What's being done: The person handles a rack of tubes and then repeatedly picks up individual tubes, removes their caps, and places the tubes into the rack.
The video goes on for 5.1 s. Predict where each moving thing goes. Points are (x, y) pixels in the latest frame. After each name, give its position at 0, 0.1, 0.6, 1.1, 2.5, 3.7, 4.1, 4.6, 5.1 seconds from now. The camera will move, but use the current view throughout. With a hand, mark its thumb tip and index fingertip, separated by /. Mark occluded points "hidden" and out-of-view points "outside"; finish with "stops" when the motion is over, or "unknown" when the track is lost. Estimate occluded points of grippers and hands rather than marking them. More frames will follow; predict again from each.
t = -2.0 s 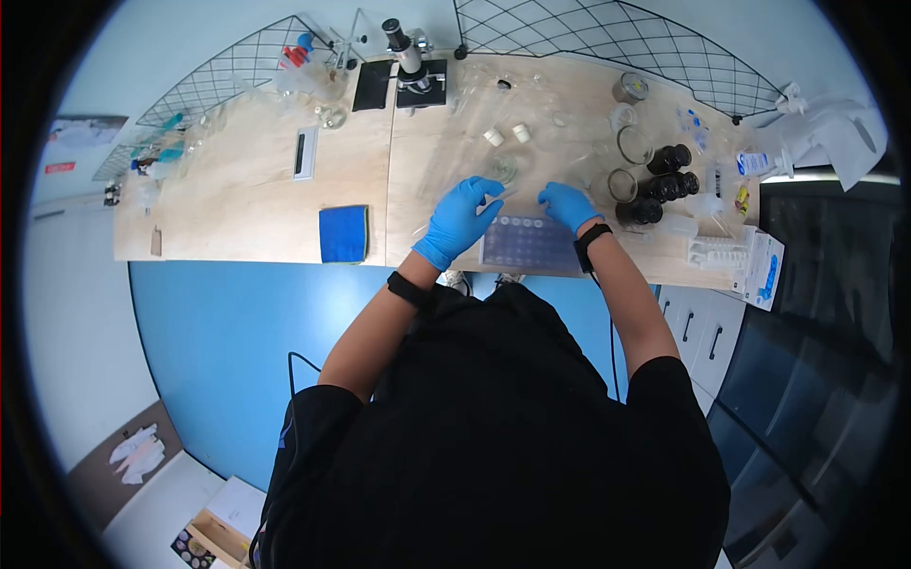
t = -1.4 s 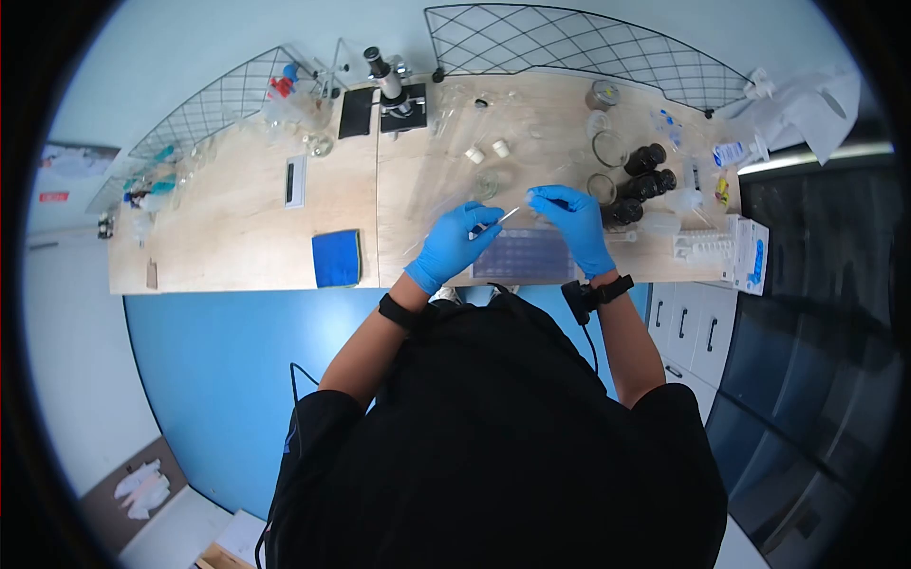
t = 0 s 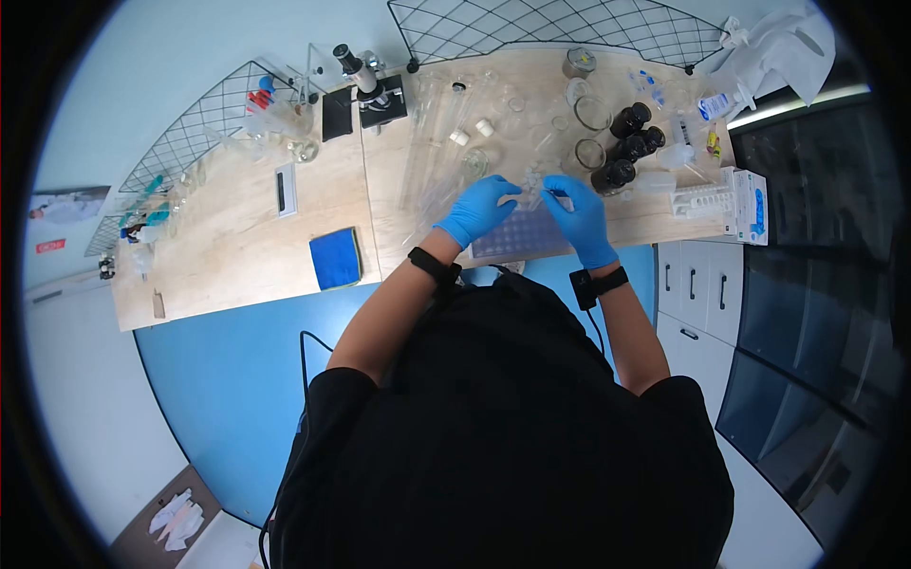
small white tube cap: (544, 188) (547, 191) (529, 204) stops
clear plastic tube: hidden hidden hidden hidden (488, 211) (553, 194) (543, 207) (540, 209) hidden
small white tube cap: hidden hidden hidden hidden (511, 203) (563, 187) (546, 200) (540, 205) (540, 205)
clear plastic tube: hidden hidden hidden hidden hidden hidden hidden (425, 269) (432, 233)
left hand: (515, 203)/(518, 193) (503, 206)/(506, 198) (439, 226)/(437, 224) (436, 245)/(434, 241) (468, 228)/(476, 214) (461, 219)/(460, 217) (443, 251)/(440, 244) (423, 274)/(418, 266) (440, 234)/(439, 224)
right hand: (547, 194)/(549, 182) (547, 199)/(549, 188) (530, 210)/(533, 206) (545, 212)/(547, 196) (513, 202)/(511, 200) (565, 196)/(568, 184) (544, 205)/(546, 195) (554, 201)/(552, 191) (532, 165)/(532, 164)

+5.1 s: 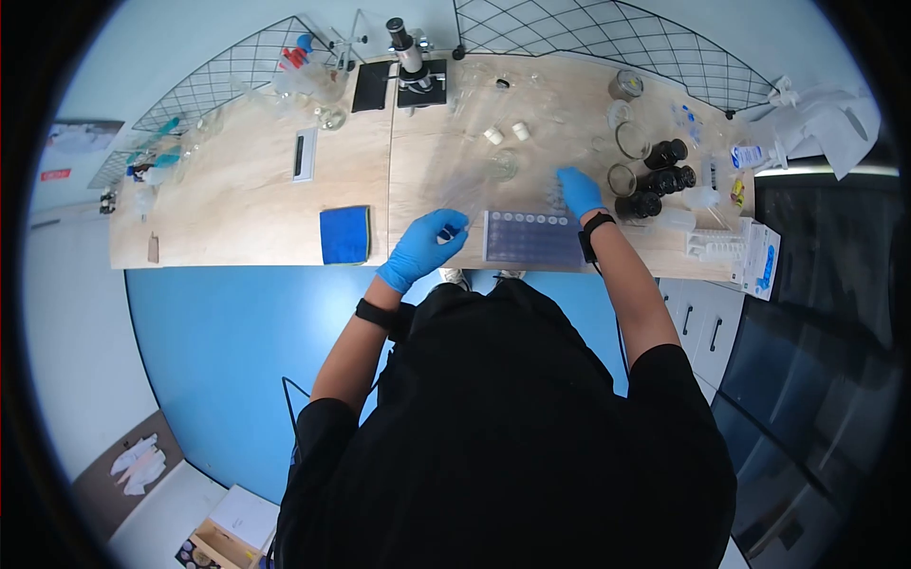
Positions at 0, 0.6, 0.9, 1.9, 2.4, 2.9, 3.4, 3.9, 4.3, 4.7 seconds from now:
clear plastic tube: (454, 232) (513, 217) (548, 227) (557, 225) (592, 225) (575, 227) (573, 227) hidden hidden hidden
small white tube cap: hidden (578, 202) (583, 216) (583, 219) (604, 222) (577, 222) stops
clear plastic tube: hidden hidden hidden hidden hidden hidden hidden (443, 234) (433, 232) (502, 207)
left hand: (462, 234)/(462, 223) (501, 235)/(504, 223) (527, 242)/(535, 230) (534, 238)/(547, 226) (526, 220)/(527, 214) (452, 234)/(452, 227) (453, 229)/(451, 226) (441, 242)/(434, 234) (446, 229)/(437, 222) (494, 224)/(488, 214)
right hand: (560, 178)/(561, 177) (585, 209)/(581, 187) (585, 222)/(584, 202) (584, 231)/(583, 215) (603, 229)/(611, 212) (576, 228)/(578, 216) (580, 231)/(584, 214) (570, 192)/(567, 187) (562, 189)/(563, 187) (589, 180)/(580, 165)

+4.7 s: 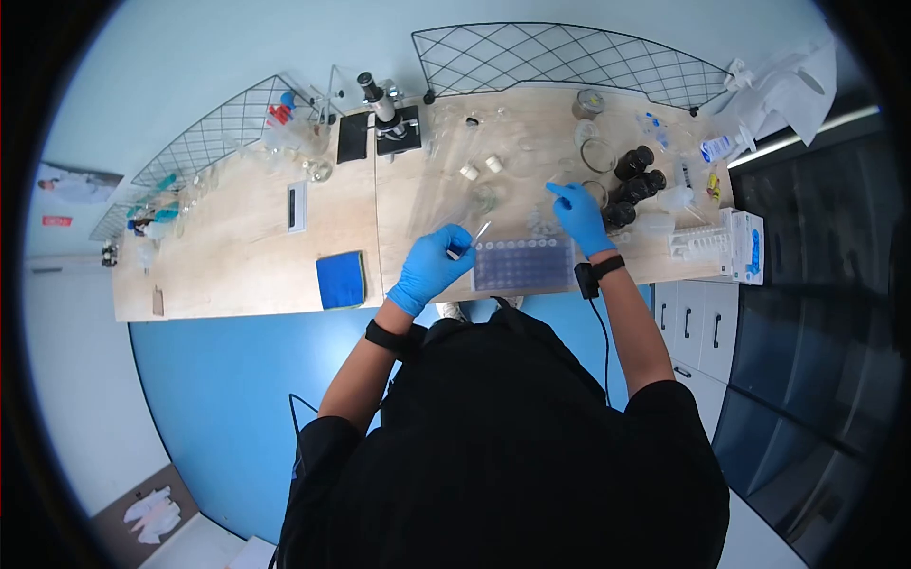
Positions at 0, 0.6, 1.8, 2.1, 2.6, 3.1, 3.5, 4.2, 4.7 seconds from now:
clear plastic tube: (478, 235) (535, 241) (547, 243) (566, 230) (566, 243) (563, 247) (563, 247) hidden hidden
small white tube cap: hidden (556, 226) (570, 234) (590, 227) (568, 239) stops
clear plastic tube: hidden hidden hidden hidden hidden hidden (445, 232) (451, 234) (478, 228)
left hand: (473, 251)/(467, 244) (517, 258)/(526, 238) (531, 254)/(542, 240) (544, 236)/(548, 228) (437, 268)/(436, 261) (443, 256)/(438, 244) (445, 255)/(439, 250) (447, 249)/(444, 233) (474, 249)/(477, 228)
right hand: (560, 200)/(550, 187) (560, 235)/(557, 211) (575, 239)/(571, 224) (591, 234)/(596, 219) (567, 246)/(570, 233) (569, 254)/(572, 237) (574, 255)/(574, 242) (532, 199)/(533, 200) (525, 184)/(520, 177)

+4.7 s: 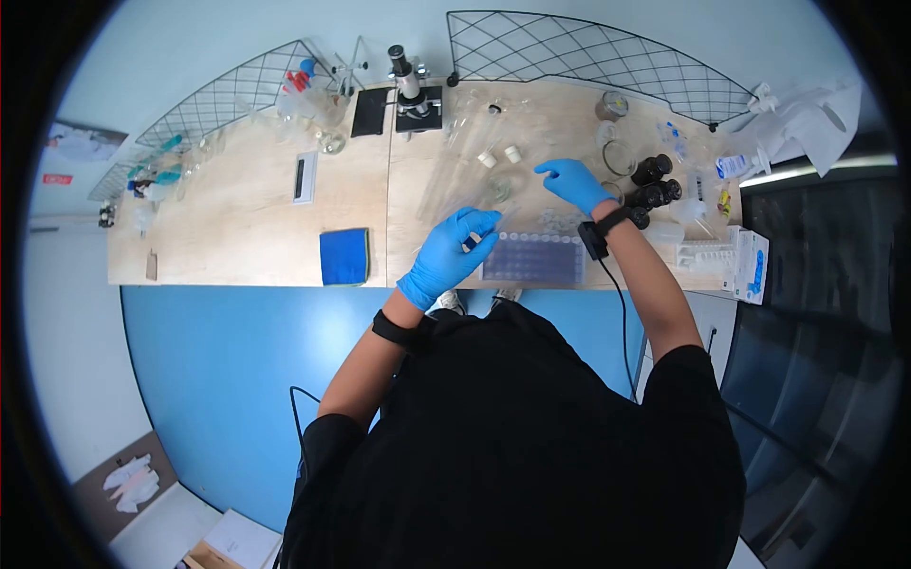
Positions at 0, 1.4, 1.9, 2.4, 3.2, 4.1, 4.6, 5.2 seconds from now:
clear plastic tube: (501, 216) (602, 226) (589, 243) (584, 246) hidden hidden hidden hidden
small white tube cap: (549, 174) (623, 217) (591, 237) (580, 240) stops
clear plastic tube: hidden hidden hidden hidden (456, 224) (507, 218) (509, 230) (492, 241)
small white tube cap: hidden hidden hidden hidden hidden (521, 208) (522, 223) (497, 242)
left hand: (494, 238)/(500, 216) (565, 229)/(571, 219) (445, 249)/(443, 243) (460, 230)/(456, 218) (465, 221)/(460, 216) (503, 231)/(510, 214) (505, 244)/(511, 232) (489, 244)/(490, 240)
right hand: (546, 177)/(541, 170) (620, 229)/(636, 208) (589, 241)/(596, 228) (587, 253)/(592, 239) (549, 213)/(548, 214) (537, 215)/(534, 206) (532, 234)/(529, 225) (496, 251)/(496, 239)

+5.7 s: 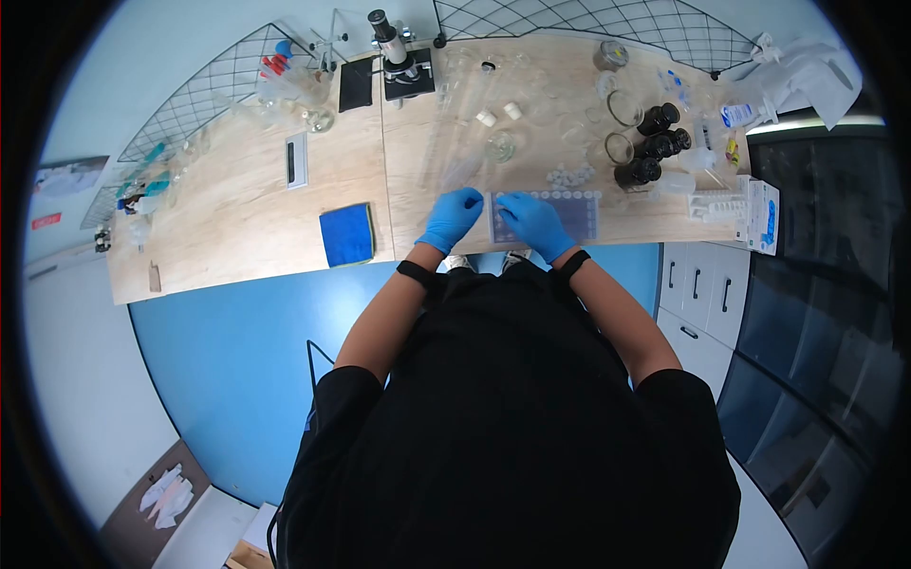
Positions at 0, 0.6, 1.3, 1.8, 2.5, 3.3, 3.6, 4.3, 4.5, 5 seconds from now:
clear plastic tube: hidden hidden (494, 167) (522, 164) (530, 184) (518, 198) (504, 202) (512, 209) hidden hidden
small white tube cap: hidden hidden hidden (540, 152) (543, 175) (535, 196) (510, 202) stops
left hand: (482, 202)/(479, 200) (462, 176)/(460, 163) (499, 186)/(498, 161) (508, 181)/(516, 158) (519, 196)/(529, 177) (502, 203)/(500, 194) (499, 204)/(496, 197) (475, 194)/(468, 194) (487, 187)/(474, 187) (483, 188)/(471, 189)
right hand: (502, 211)/(501, 203) (554, 163)/(552, 162) (549, 167)/(545, 165) (552, 163)/(540, 150) (554, 177)/(548, 168) (536, 202)/(537, 190) (513, 212)/(512, 203) (530, 182)/(524, 175) (530, 175)/(519, 174) (525, 179)/(512, 180)

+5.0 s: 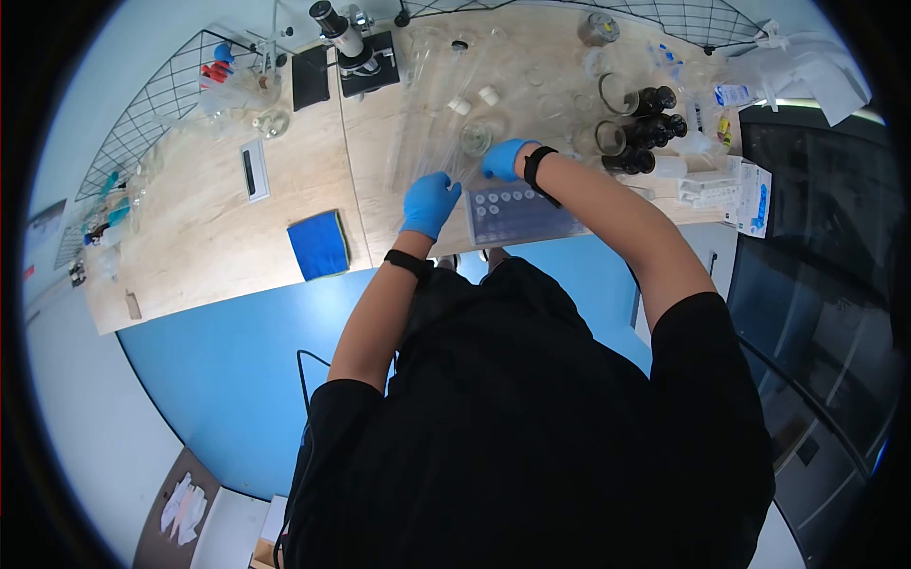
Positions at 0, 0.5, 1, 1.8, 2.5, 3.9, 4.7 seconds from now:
clear plastic tube: hidden (453, 177) (467, 185) (493, 206) (507, 209) hidden hidden
small white tube cap: hidden hidden (492, 153) (509, 189) (509, 205) hidden hidden
clear plastic tube: hidden hidden hidden hidden hidden (463, 195) (523, 186)
left hand: (459, 186)/(446, 186) (459, 186)/(446, 187) (468, 204)/(459, 195) (485, 229)/(478, 219) (467, 194)/(462, 185) (470, 203)/(466, 191) (524, 195)/(527, 174)
right hand: (506, 172)/(491, 173) (505, 170)/(501, 169) (502, 168)/(499, 160) (516, 197)/(512, 186) (512, 215)/(510, 205) (508, 190)/(507, 160) (546, 151)/(543, 150)

